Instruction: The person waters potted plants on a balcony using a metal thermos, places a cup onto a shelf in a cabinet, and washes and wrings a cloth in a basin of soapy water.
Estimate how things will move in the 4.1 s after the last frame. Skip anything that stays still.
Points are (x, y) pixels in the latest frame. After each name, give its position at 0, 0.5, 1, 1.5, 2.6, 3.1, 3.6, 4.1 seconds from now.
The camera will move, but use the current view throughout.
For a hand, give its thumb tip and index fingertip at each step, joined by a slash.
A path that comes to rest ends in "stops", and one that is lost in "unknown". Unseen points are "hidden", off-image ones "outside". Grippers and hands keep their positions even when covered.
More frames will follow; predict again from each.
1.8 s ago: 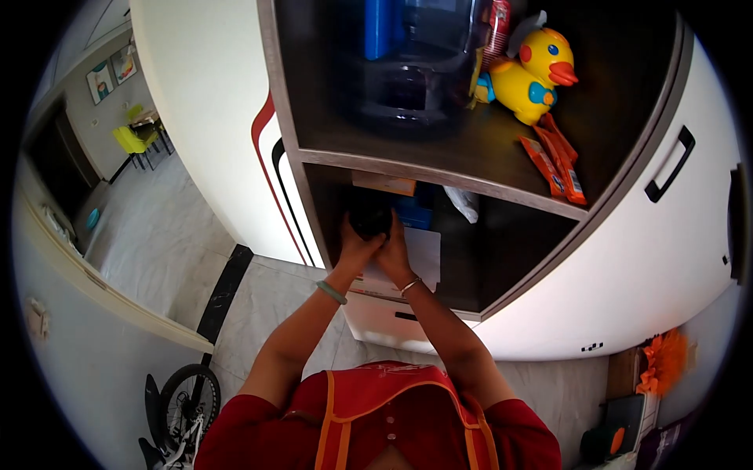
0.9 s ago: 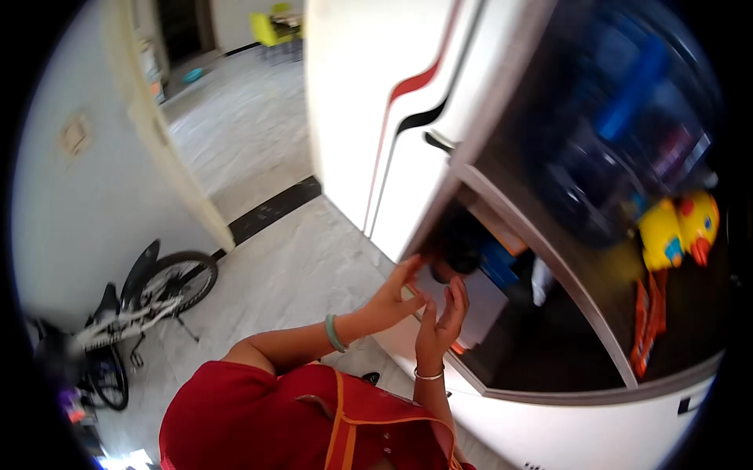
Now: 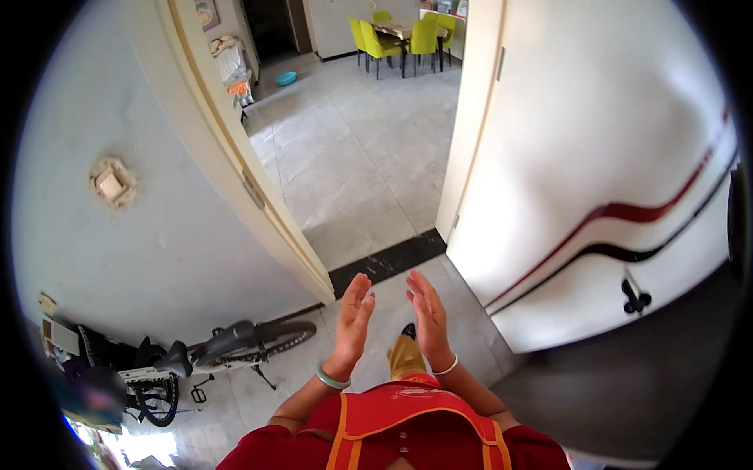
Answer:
left hand: (370, 298)/(363, 276) (314, 128)/(320, 129) (308, 73)/(315, 75) (295, 56)/(298, 59) (293, 37)/(296, 38) (285, 37)/(287, 39) (280, 36)/(282, 38) (273, 38)/(274, 40)
right hand: (417, 296)/(417, 273) (381, 118)/(371, 119) (354, 70)/(347, 72) (324, 52)/(318, 55) (308, 37)/(305, 38) (297, 36)/(295, 38) (293, 33)/(291, 34) (282, 34)/(280, 36)

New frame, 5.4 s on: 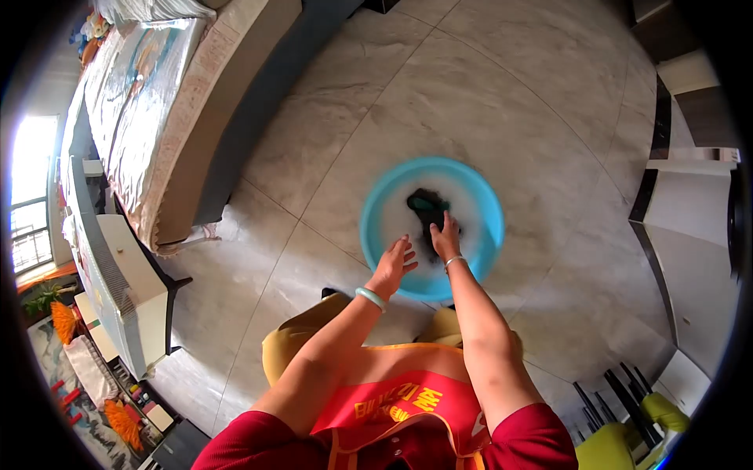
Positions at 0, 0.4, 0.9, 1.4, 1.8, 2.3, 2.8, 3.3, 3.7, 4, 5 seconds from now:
teal and dark grey cloth: (428, 214) (431, 215) (427, 221) (437, 223) (417, 211) (415, 216) (426, 207) (404, 223) (430, 229) (417, 214) (436, 214)
left hand: (404, 237)/(407, 237) (419, 219)/(425, 219) (428, 223)/(434, 219) (421, 210)/(424, 210) (416, 224)/(407, 213) (408, 221)/(419, 221) (416, 222)/(411, 210) (406, 215)/(411, 214) (415, 221)/(421, 220) (408, 216)/(412, 212) (423, 219)/(415, 209)
right hand: (430, 224)/(443, 211) (433, 216)/(442, 201) (404, 234)/(415, 239) (453, 198)/(459, 202) (431, 221)/(437, 209) (394, 228)/(403, 234) (446, 214)/(450, 212) (387, 236)/(394, 240) (438, 199)/(444, 206) (418, 219)/(425, 217) (432, 216)/(439, 205)

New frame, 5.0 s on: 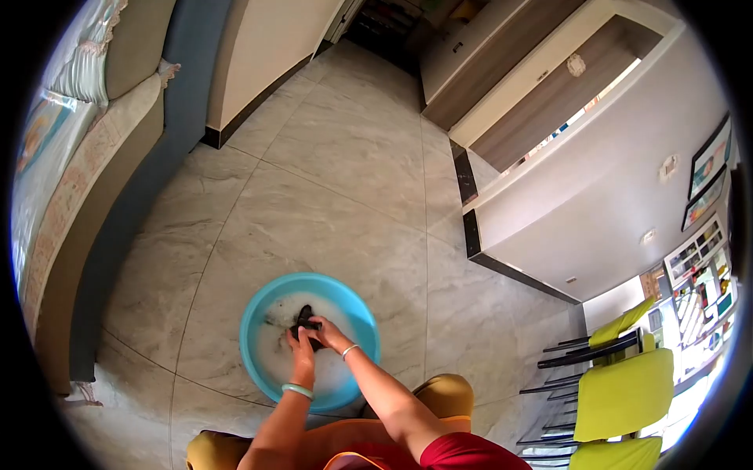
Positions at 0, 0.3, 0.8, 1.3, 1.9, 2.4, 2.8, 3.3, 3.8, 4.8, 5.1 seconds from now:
teal and dark grey cloth: (307, 327) (299, 343) (295, 344) (310, 332) (299, 350) (311, 345) (318, 342) (301, 325) (288, 342) (288, 330) (288, 339)
left hand: (301, 329)/(287, 327) (286, 336)/(297, 338) (289, 335)/(297, 335) (301, 336)/(283, 317) (289, 333)/(298, 335) (300, 323)/(305, 328) (315, 325)/(304, 315) (291, 340)/(281, 330) (284, 328)/(292, 330) (296, 352)/(290, 340) (278, 326)/(290, 325)
right hand: (306, 328)/(306, 318) (297, 349)/(296, 339) (282, 355)/(290, 347) (349, 324)/(348, 318) (290, 360)/(303, 361) (311, 319)/(315, 328) (324, 332)/(323, 323) (313, 343)/(320, 320) (281, 366)/(295, 366) (310, 349)/(308, 336) (295, 357)/(295, 346)

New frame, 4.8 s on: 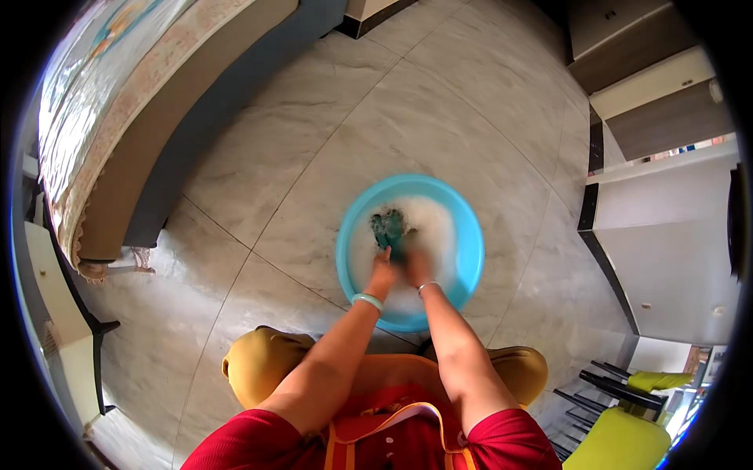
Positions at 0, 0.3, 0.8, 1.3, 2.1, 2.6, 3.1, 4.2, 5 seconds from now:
teal and dark grey cloth: (391, 234) (394, 243) (401, 249) (429, 234) (393, 251) (414, 245) (416, 257) (438, 248) (424, 266)
left hand: (393, 260)/(390, 246) (387, 226)/(399, 230) (402, 224)/(409, 231) (421, 212)/(415, 204) (385, 242)/(399, 244) (398, 231)/(385, 220) (412, 229)/(409, 222) (440, 232)/(433, 226) (425, 230)/(437, 235)
right hand: (405, 262)/(409, 247) (396, 265)/(399, 253) (404, 235)/(408, 237) (434, 235)/(437, 229) (382, 257)/(393, 252) (445, 246)/(454, 243) (419, 259)/(422, 244) (462, 229)/(431, 233) (427, 256)/(410, 274)

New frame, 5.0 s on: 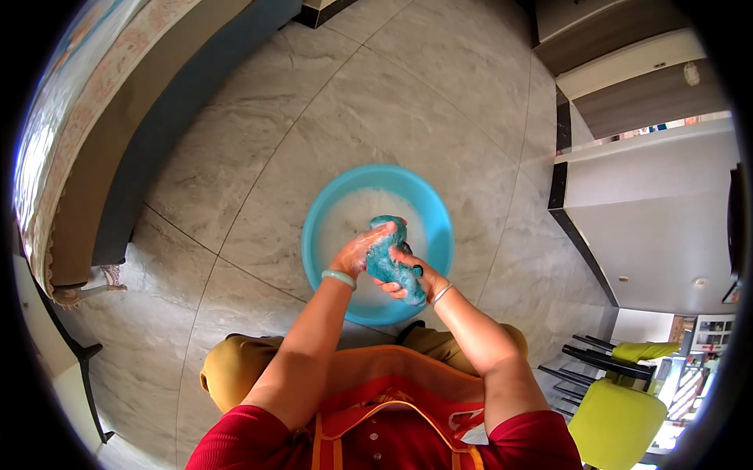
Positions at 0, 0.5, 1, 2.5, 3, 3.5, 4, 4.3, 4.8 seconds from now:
teal and dark grey cloth: (392, 258) (389, 271) (401, 243) (397, 251) (436, 247) (413, 288) (385, 281) (391, 268) (429, 262)
left hand: (391, 222)/(403, 225) (389, 258)/(384, 245) (410, 229)/(375, 217) (403, 258)/(404, 255) (411, 255)/(426, 225) (398, 280)/(418, 266) (377, 282)/(378, 275) (394, 286)/(389, 283) (444, 274)/(441, 276)
right hand: (395, 248)/(378, 268) (372, 288)/(376, 279) (386, 256)/(389, 239) (414, 248)/(407, 228) (426, 249)/(422, 249) (399, 301)/(404, 302) (391, 286)/(390, 273) (399, 257)/(395, 252) (419, 238)/(431, 229)

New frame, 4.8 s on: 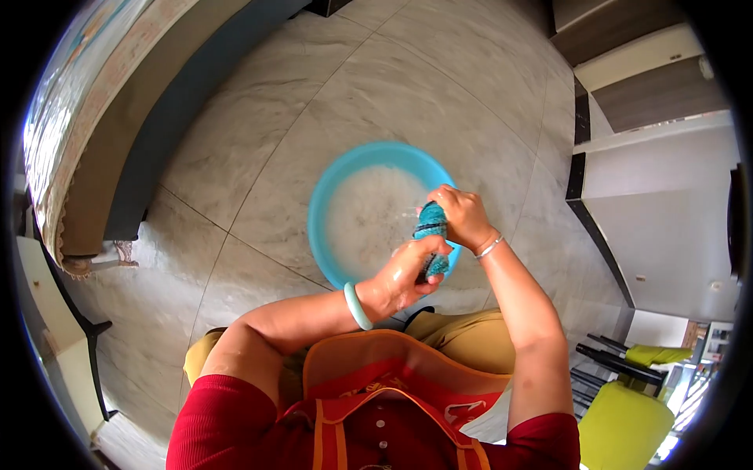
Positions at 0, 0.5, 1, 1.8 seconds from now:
teal and dark grey cloth: (432, 235) (453, 213) (446, 197) (440, 218)
left hand: (445, 246)/(443, 249) (467, 204)/(469, 221) (437, 167)/(455, 195) (343, 203)/(344, 186)
right hand: (423, 212)/(435, 202) (412, 193)/(433, 180) (430, 186)/(439, 171) (442, 236)/(449, 228)

